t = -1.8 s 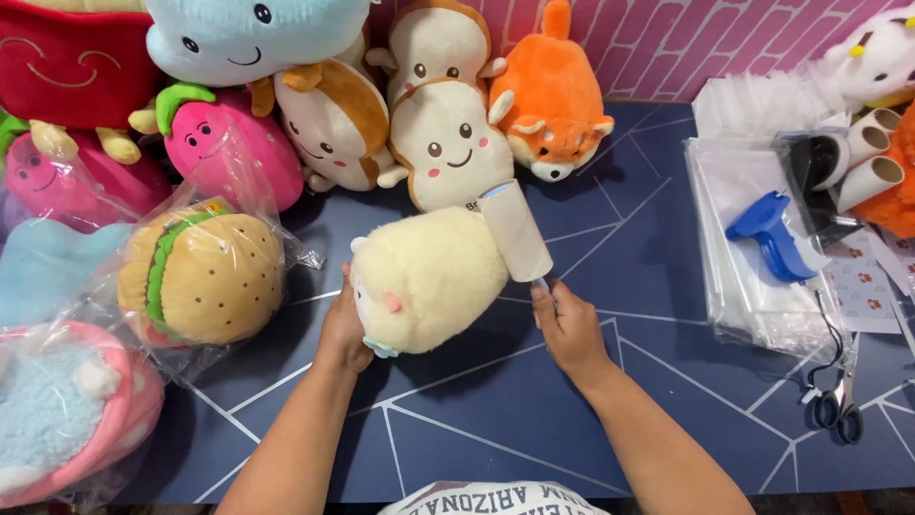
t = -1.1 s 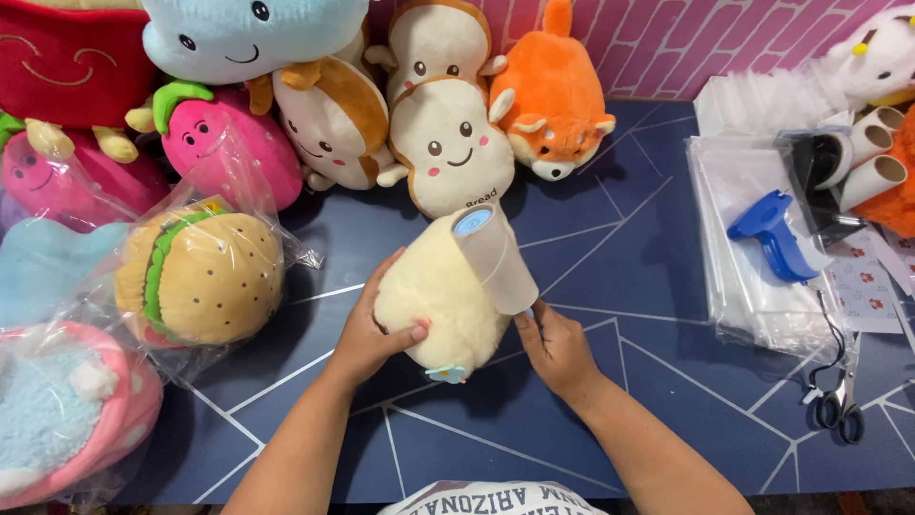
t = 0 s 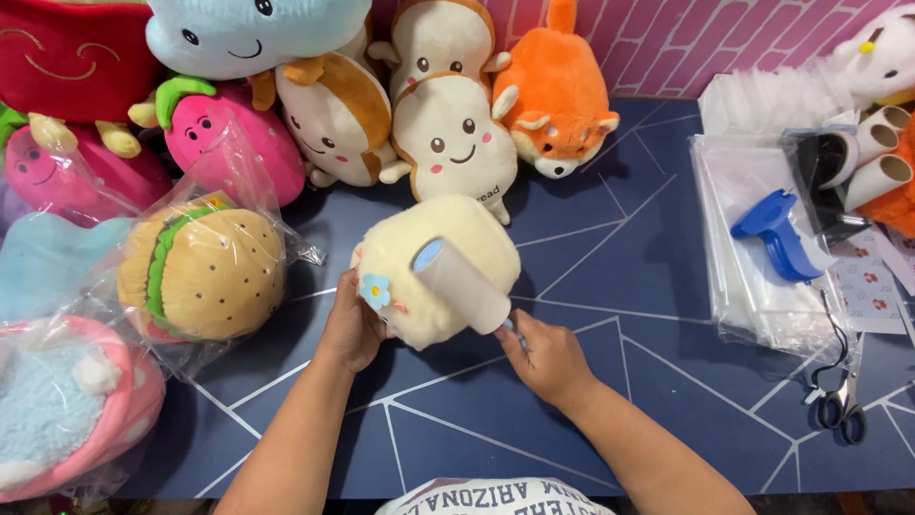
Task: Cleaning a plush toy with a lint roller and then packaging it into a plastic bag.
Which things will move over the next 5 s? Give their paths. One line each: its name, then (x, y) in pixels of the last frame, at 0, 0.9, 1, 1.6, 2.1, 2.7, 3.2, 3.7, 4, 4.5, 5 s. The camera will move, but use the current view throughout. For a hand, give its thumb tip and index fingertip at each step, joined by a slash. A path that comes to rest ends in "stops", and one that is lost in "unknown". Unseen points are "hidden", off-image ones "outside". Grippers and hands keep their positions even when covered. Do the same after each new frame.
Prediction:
cream plush sheep with blue flower: (435, 272) (431, 275) (434, 274) (437, 276) (446, 282) (454, 292) (457, 295) stops
lint roller with blue handle: (479, 300) (509, 265) (477, 301) (481, 310) (475, 316) (489, 310) (483, 333) (493, 326) (525, 270) (505, 303) (496, 323)
left hand: (365, 258)/(405, 277) (357, 260)/(399, 273) (350, 257)/(399, 267) (413, 339)/(398, 268) (415, 349)/(405, 272) (431, 359)/(378, 255) (431, 355)/(384, 251) (420, 356)/(391, 255) stops
right hand: (502, 331)/(511, 334) (519, 299)/(530, 317) (500, 337)/(511, 335) (509, 336)/(519, 335) (502, 342)/(514, 340) (514, 335)/(527, 329) (510, 345)/(526, 338) (523, 335)/(536, 330) (549, 300)/(563, 306) (534, 323)/(548, 323) (527, 334)/(537, 330)

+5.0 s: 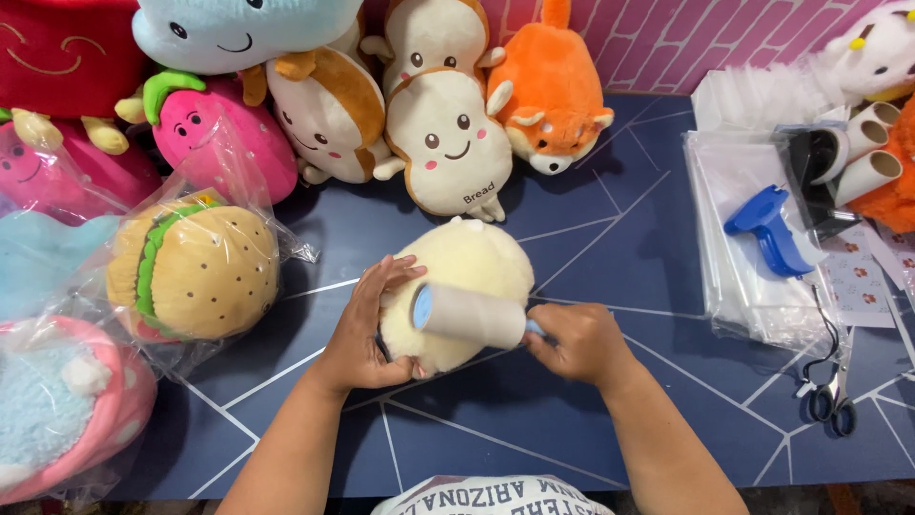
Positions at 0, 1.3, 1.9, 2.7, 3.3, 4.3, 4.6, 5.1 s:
cream plush sheep with blue flower: (456, 295) (448, 294) (443, 291) (436, 277) (420, 271) (413, 262) (415, 263) (421, 268)
lint roller with blue handle: (492, 320) (519, 260) (513, 267) (490, 290) (509, 262) (457, 323) (508, 259) (511, 257)
left hand: (414, 354)/(388, 253) (414, 347)/(388, 250) (407, 340)/(388, 246) (395, 317)/(387, 254) (376, 305)/(369, 246) (355, 290)/(349, 236) (362, 294)/(352, 240) (370, 291)/(370, 249)
right hand: (523, 331)/(533, 327) (545, 293)/(557, 303) (538, 299)/(549, 307) (520, 318)/(533, 318) (532, 296)/(541, 303) (489, 339)/(502, 337) (525, 291)/(529, 302) (529, 287)/(533, 302)

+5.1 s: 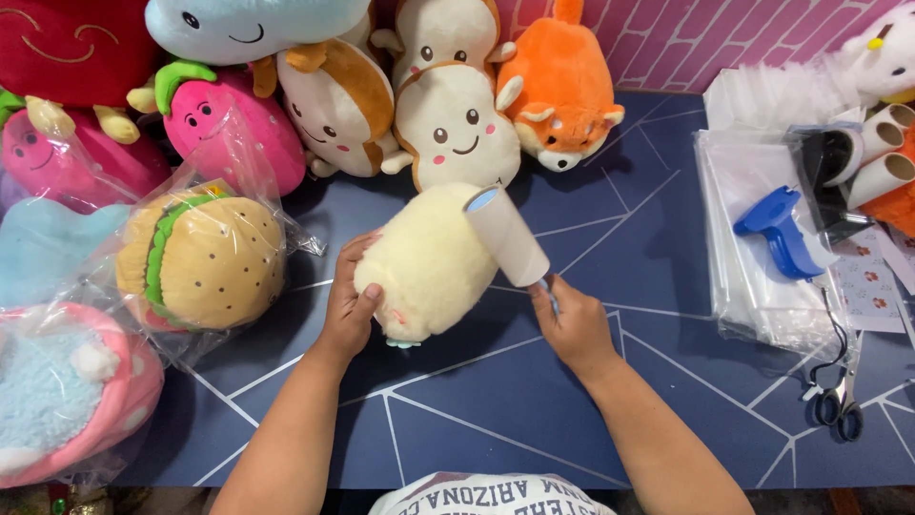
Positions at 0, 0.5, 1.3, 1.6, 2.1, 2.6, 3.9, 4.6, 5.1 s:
cream plush sheep with blue flower: (429, 262) (435, 264) (436, 262) (444, 265) (447, 262) (451, 264) (460, 267) (455, 266) (462, 268)
lint roller with blue handle: (519, 253) (523, 248) (505, 265) (582, 213) (605, 218) (592, 229) stops
left hand: (378, 284)/(377, 242) (428, 324)/(386, 245) (412, 311)/(395, 255) (406, 339)/(437, 320) (437, 321)/(434, 317) (442, 328)/(434, 313) (461, 330)/(460, 325) (445, 329)/(444, 324) (448, 330)/(436, 301)
right hand: (536, 284)/(539, 299) (537, 283)/(538, 293) (521, 298)/(530, 305) (593, 243)/(576, 268) (609, 241)/(614, 254) (593, 247)/(618, 232) (467, 337)/(468, 334) (559, 269)/(548, 272) (540, 284)/(543, 257)

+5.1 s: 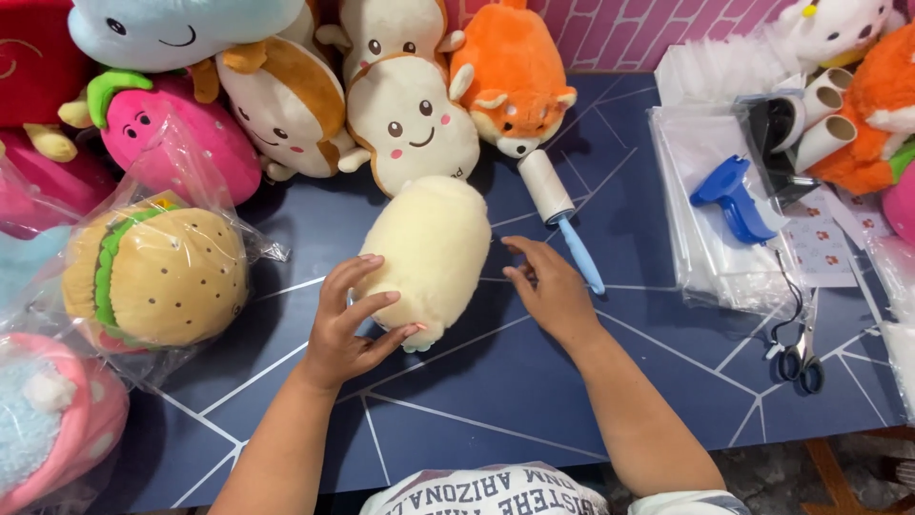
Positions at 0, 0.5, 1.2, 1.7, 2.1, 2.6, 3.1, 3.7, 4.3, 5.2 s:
cream plush sheep with blue flower: (425, 260) (442, 264) (456, 282) (449, 284) (454, 284) (454, 267) (463, 280) (443, 287) (433, 281) (434, 279)
left hand: (417, 323)/(400, 295) (375, 280)/(374, 245) (437, 332)/(417, 343) (439, 371)/(378, 294) (435, 348)/(389, 266) (396, 310)/(389, 257) (428, 334)/(414, 305) (421, 305)/(368, 242) (452, 340)/(346, 250) (438, 337)/(344, 252)
right hand: (506, 270)/(507, 243) (511, 267)/(508, 241) (475, 360)/(524, 247) (465, 351)/(502, 293) (474, 346)/(528, 272) (458, 326)/(528, 240) (497, 316)/(540, 238) (475, 310)/(511, 236) (466, 319)/(492, 241) (489, 322)/(495, 233)

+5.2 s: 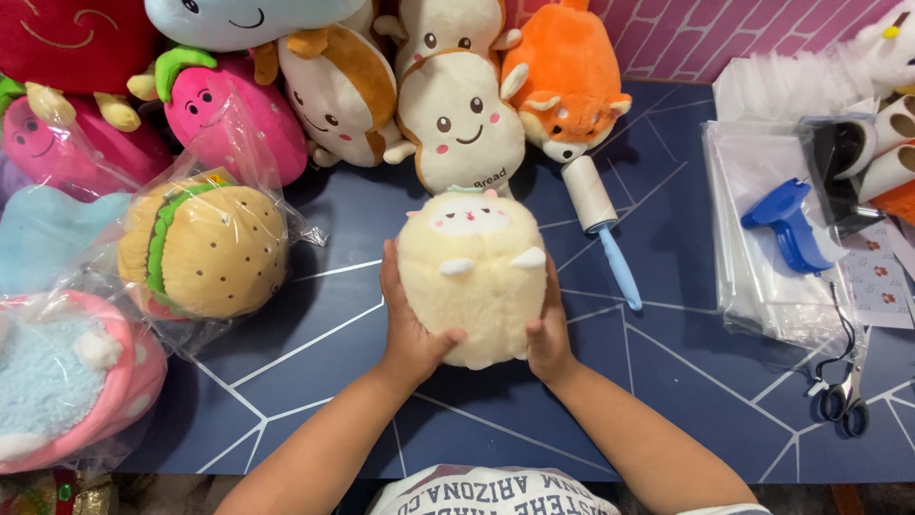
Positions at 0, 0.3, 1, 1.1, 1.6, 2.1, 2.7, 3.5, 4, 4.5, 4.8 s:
cream plush sheep with blue flower: (472, 278) (476, 275) (485, 287) (483, 288) (481, 289) (485, 294) (490, 320) (490, 316) (487, 312) (469, 306) (470, 311)
left hand: (471, 337)/(385, 243) (486, 327)/(394, 237) (492, 365)/(411, 265) (505, 353)/(410, 264) (448, 308)/(415, 282) (453, 334)/(413, 288) (440, 412)/(427, 294) (446, 400)/(440, 289) (406, 290)/(427, 290) (426, 326)/(412, 293) (438, 352)/(421, 296)
right hand: (525, 327)/(537, 237) (500, 312)/(547, 238) (513, 353)/(559, 261) (493, 351)/(558, 276) (559, 301)/(551, 269) (541, 332)/(555, 278) (604, 339)/(557, 273) (527, 368)/(543, 286) (565, 291)/(550, 283) (548, 307)/(528, 303) (528, 345)/(541, 263)

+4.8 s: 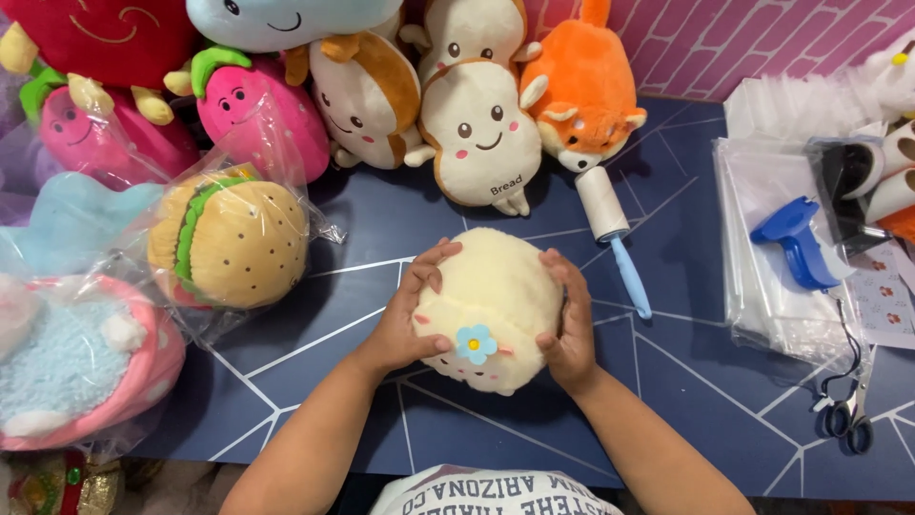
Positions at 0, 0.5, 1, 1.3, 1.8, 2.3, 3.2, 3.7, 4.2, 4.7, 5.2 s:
cream plush sheep with blue flower: (486, 309) (473, 315) (476, 312) (461, 298) (467, 303) (475, 308) (483, 314) (475, 304) (463, 290) (455, 279) (452, 279)
lint roller with blue handle: (612, 233) (612, 233) (617, 230) (560, 277) (542, 272) (548, 269) (546, 269) (542, 265) (536, 276) (522, 293) (515, 298)
left hand: (454, 347)/(438, 293) (437, 329)/(439, 274) (435, 313)/(436, 254) (421, 293)/(424, 243) (432, 305)/(440, 246) (438, 317)/(441, 251) (451, 333)/(451, 256) (444, 300)/(442, 246) (417, 285)/(426, 238) (402, 281)/(418, 226) (401, 284)/(418, 225)
right hand: (542, 344)/(556, 265) (567, 262)/(564, 245) (624, 258)/(643, 226) (600, 285)/(589, 295) (585, 277)/(589, 312) (594, 274)/(600, 312) (594, 269)/(601, 312) (586, 266)/(592, 306) (578, 271)/(580, 306) (557, 281)/(564, 312) (549, 283)/(553, 315)

